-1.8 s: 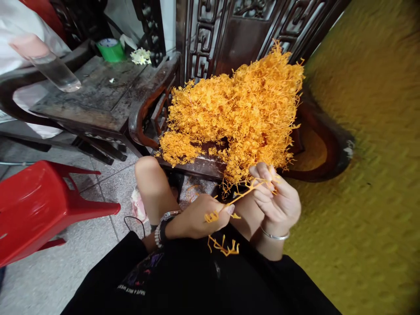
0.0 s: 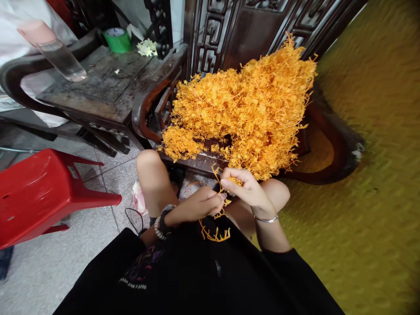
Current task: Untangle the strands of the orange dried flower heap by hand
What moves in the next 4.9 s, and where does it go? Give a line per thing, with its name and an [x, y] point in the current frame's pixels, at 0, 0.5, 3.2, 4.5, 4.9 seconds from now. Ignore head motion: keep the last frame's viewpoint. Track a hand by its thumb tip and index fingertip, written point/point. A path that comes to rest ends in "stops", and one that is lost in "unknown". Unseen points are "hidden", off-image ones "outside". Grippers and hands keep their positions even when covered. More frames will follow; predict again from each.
thin orange stem sprig: [217, 210] [214, 219] hidden [163, 170] [174, 169]
left hand: [226, 195]/[211, 213] [224, 210]/[200, 222] unknown
right hand: [221, 182]/[229, 190] [229, 181]/[232, 194] [182, 126]/[180, 129] [188, 141]/[187, 131] [223, 157]/[221, 153]

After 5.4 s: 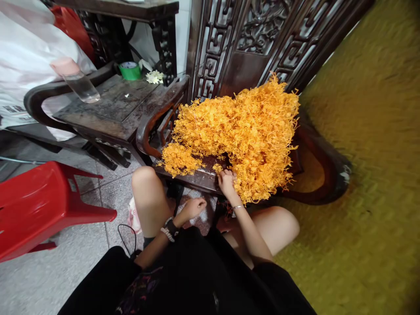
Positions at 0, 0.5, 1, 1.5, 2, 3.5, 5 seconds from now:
tangled orange flower cluster: [219, 169] [225, 167] [228, 170] [197, 170] [215, 237] [223, 210] [215, 206]
left hand: [206, 201]/[208, 200] [229, 166]/[230, 168] [226, 156]/[224, 165] [207, 184]/[206, 199] [173, 167]/[183, 186] [235, 199]/[232, 210] [221, 198]/[216, 211]
right hand: [219, 174]/[217, 174] [231, 178]/[231, 171] [259, 168]/[258, 155] [256, 159]/[256, 148] [247, 195]/[215, 186] [243, 181]/[239, 189] [236, 182]/[231, 174]

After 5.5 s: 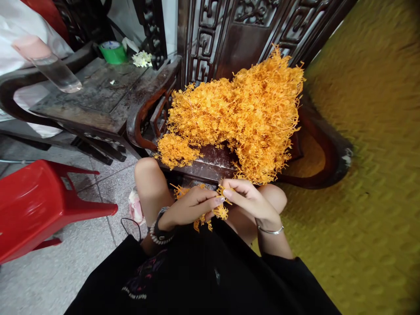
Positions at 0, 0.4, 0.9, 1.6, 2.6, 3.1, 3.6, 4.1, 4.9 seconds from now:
tangled orange flower cluster: [211, 208] [215, 214] [209, 206] [209, 191] [208, 208] [208, 201] [207, 201] [206, 206] [205, 194]
left hand: [222, 200]/[212, 216] [218, 199]/[217, 216] [210, 178]/[211, 193] [208, 174]/[210, 190] [199, 164]/[200, 184] [193, 164]/[206, 164] [206, 171]/[221, 164] [217, 184]/[210, 199] [200, 174]/[202, 185]
right hand: [224, 192]/[232, 202] [228, 183]/[228, 196] [238, 181]/[238, 196] [221, 178]/[213, 171] [234, 181]/[234, 194] [228, 185]/[225, 189] [212, 181]/[213, 188] [224, 173]/[225, 186] [212, 185]/[208, 190]

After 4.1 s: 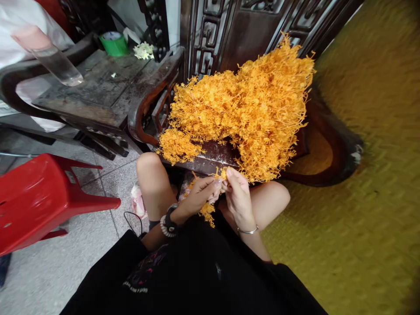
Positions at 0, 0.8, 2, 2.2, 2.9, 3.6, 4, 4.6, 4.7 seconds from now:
tangled orange flower cluster: [207, 201] [207, 190] [204, 200] [200, 201] [190, 194] [164, 184] stops
left hand: [219, 180]/[212, 194] [202, 169]/[203, 180] [203, 162]/[199, 178] [202, 163]/[197, 177] [179, 161]/[176, 174] [146, 155]/[150, 168] [149, 156]/[154, 156] [147, 159]/[151, 160] [147, 159]/[152, 160]
right hand: [226, 168]/[227, 181] [214, 181]/[210, 186] [217, 164]/[213, 180] [214, 161]/[213, 178] [197, 153]/[200, 168] [176, 145]/[179, 133] [173, 143]/[178, 136] [175, 142]/[177, 131] [174, 147]/[174, 134]

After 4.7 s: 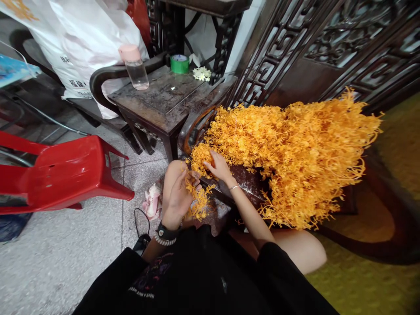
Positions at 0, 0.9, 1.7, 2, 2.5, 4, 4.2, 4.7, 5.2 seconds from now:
tangled orange flower cluster: [199, 199] [208, 201] [229, 220] [233, 225] [237, 228] [233, 240] [229, 232] [226, 229] [240, 216]
left hand: [187, 171]/[192, 173] [203, 175]/[212, 179] [234, 201]/[224, 220] [239, 205]/[221, 221] [231, 196]/[223, 216] [248, 209]/[230, 221] [250, 216]/[246, 233] [248, 213]/[246, 224] [246, 194]/[270, 192]
right hand: [205, 163]/[208, 151] [206, 190]/[209, 194] [256, 192]/[251, 210] [269, 200]/[259, 219] [278, 207]/[271, 233] [277, 208]/[267, 232] [274, 208]/[261, 228] [275, 213]/[261, 207] [266, 208]/[254, 204]

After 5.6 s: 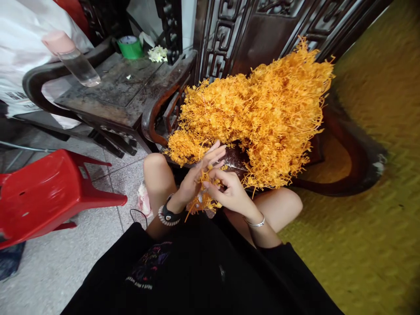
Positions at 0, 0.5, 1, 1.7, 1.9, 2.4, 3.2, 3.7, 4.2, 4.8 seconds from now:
tangled orange flower cluster: [205, 192] [214, 208] [210, 201] [205, 215] [203, 216] [201, 222] [206, 203] [210, 226] [208, 227] [223, 224]
left hand: [203, 159]/[224, 156] [215, 172]/[209, 186] [218, 180]/[206, 188] [215, 185]/[209, 199] [212, 187]/[205, 200] [202, 186]/[199, 200] [201, 163]/[216, 163] [206, 162]/[221, 166] [195, 159]/[214, 166] [228, 202]/[223, 209]
right hand: [205, 182]/[211, 187] [216, 174]/[221, 183] [217, 181]/[228, 197] [224, 191]/[234, 210] [224, 190]/[234, 211] [228, 190]/[233, 212] [232, 176]/[228, 182] [238, 202]/[239, 203] [211, 198]/[221, 211] [232, 187]/[237, 207]

